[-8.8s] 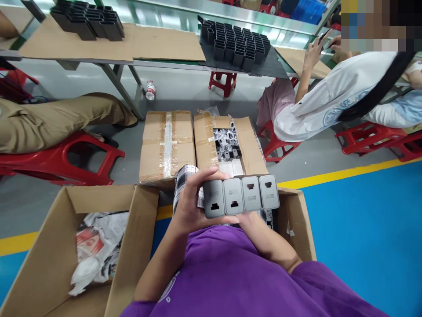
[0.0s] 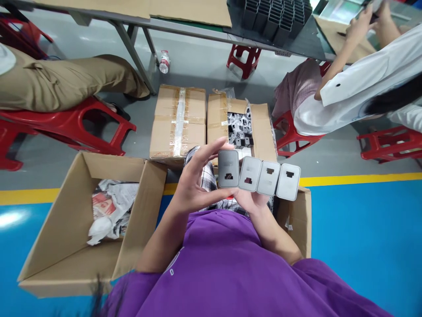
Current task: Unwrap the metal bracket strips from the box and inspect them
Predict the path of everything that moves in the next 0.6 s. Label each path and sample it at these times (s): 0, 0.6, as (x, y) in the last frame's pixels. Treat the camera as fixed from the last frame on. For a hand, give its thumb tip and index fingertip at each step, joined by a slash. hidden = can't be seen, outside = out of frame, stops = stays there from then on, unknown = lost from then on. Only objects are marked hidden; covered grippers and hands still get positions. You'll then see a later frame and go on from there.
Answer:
row of gray rectangular housings: (269, 178) (259, 170)
gray rectangular housing: (228, 168) (218, 156)
left hand: (237, 195)/(223, 139) (228, 172)/(214, 141)

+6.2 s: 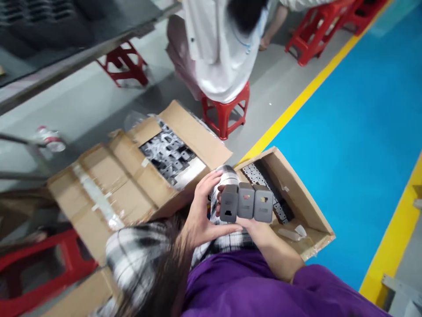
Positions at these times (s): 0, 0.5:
row of gray rectangular housings: (246, 203) outside
left hand: (239, 232)/(221, 181) outside
right hand: (226, 201)/(218, 194) (138, 301)/(128, 311)

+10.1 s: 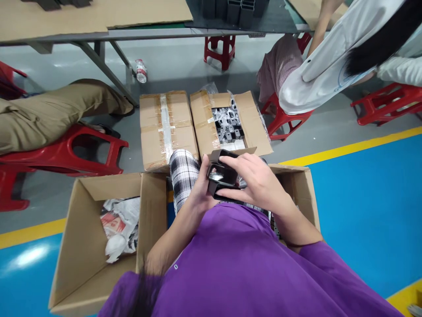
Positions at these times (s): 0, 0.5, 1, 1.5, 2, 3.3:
row of gray rectangular housings: (222, 173) (225, 174) (233, 155) (236, 153) (235, 153) (220, 169)
left hand: (208, 151)/(232, 156) (206, 152)/(230, 152) (205, 140)/(240, 145) (202, 139)/(240, 140) (203, 142)/(238, 139) (205, 153)/(223, 153)
right hand: (219, 191)/(217, 161) (234, 189)/(234, 158) (242, 189)/(259, 163) (237, 182)/(296, 148) (236, 188)/(297, 149) (232, 184)/(236, 158)

